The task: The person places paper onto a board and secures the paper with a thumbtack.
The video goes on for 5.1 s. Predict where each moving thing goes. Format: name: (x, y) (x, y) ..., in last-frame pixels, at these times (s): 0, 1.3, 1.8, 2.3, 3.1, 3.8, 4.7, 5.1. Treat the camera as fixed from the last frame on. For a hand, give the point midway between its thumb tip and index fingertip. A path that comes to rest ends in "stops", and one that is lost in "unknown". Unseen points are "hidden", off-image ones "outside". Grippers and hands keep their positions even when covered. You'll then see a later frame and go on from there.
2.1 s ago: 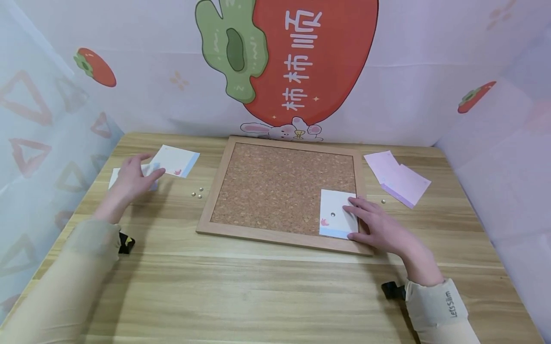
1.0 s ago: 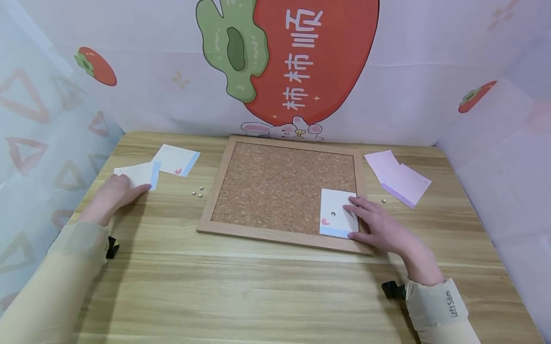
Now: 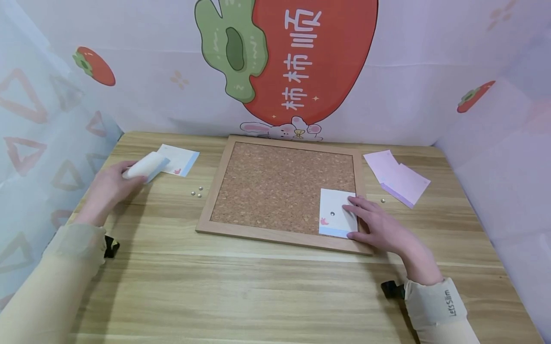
white note paper with blue stripe: (147, 167) (159, 163) (151, 153) (167, 150) (207, 156) (237, 167) (281, 189) (292, 194)
left hand: (136, 167) (129, 156) (149, 167) (158, 163) (190, 169) (217, 181) (261, 201) (274, 204)

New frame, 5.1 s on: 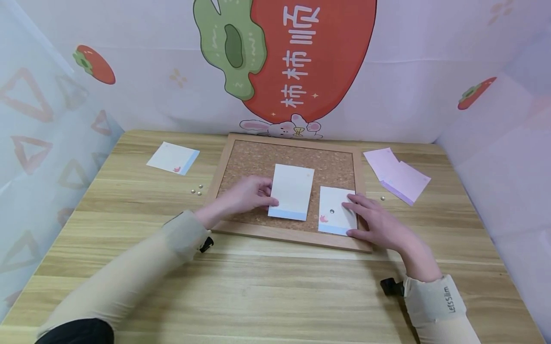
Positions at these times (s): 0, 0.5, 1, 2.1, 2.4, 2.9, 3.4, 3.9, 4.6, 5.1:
white note paper with blue stripe: (291, 192) (298, 196) (301, 201) (301, 204) stops
left hand: (273, 201) (281, 205) (283, 209) (284, 211) (283, 211) (284, 210) (285, 208) (284, 197) (287, 203) (283, 206)

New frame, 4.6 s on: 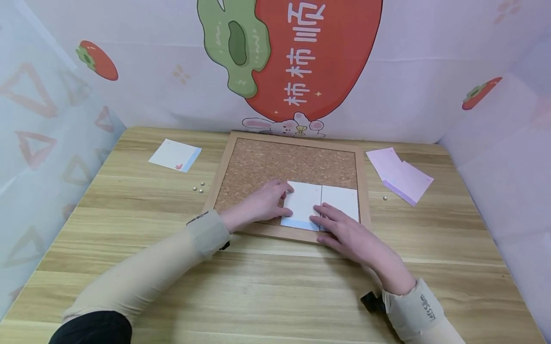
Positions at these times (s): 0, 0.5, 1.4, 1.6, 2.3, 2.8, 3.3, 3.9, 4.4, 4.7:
left hand: (289, 202) (285, 204) (215, 182) (199, 178) (188, 185) (190, 189) stops

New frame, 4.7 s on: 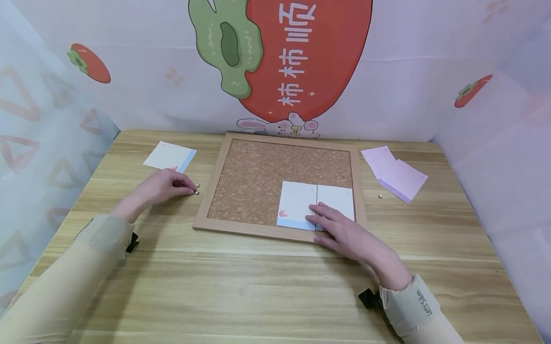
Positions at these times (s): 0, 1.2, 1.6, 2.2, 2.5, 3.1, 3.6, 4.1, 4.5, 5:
small metal thumbtack: (195, 191) (214, 185) (233, 190) (241, 188) (245, 187) (259, 191) (272, 195) (289, 198) (296, 200) (295, 202)
left hand: (188, 192) (209, 187) (227, 190) (234, 192) (240, 189) (254, 191) (269, 195) (284, 197) (292, 199) (292, 201)

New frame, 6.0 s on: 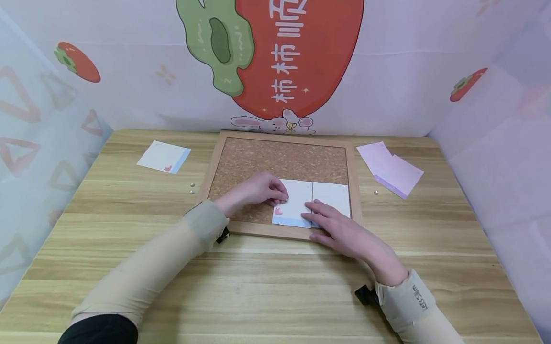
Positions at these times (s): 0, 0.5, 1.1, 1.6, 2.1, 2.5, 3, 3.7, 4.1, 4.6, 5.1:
left hand: (283, 199) (283, 200) (282, 201) (283, 201) (283, 201) (282, 201) (283, 201) (282, 202) (281, 201) (278, 194) (267, 185)

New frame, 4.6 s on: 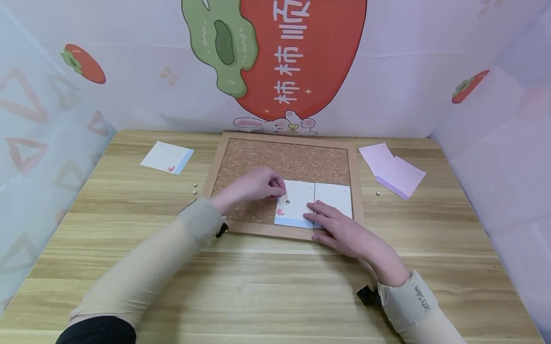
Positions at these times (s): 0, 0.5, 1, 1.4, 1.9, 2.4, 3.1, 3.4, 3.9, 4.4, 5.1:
left hand: (280, 194) (269, 186) (248, 172) (229, 166) (197, 155) (171, 153) (152, 160) (155, 165) (157, 163) stops

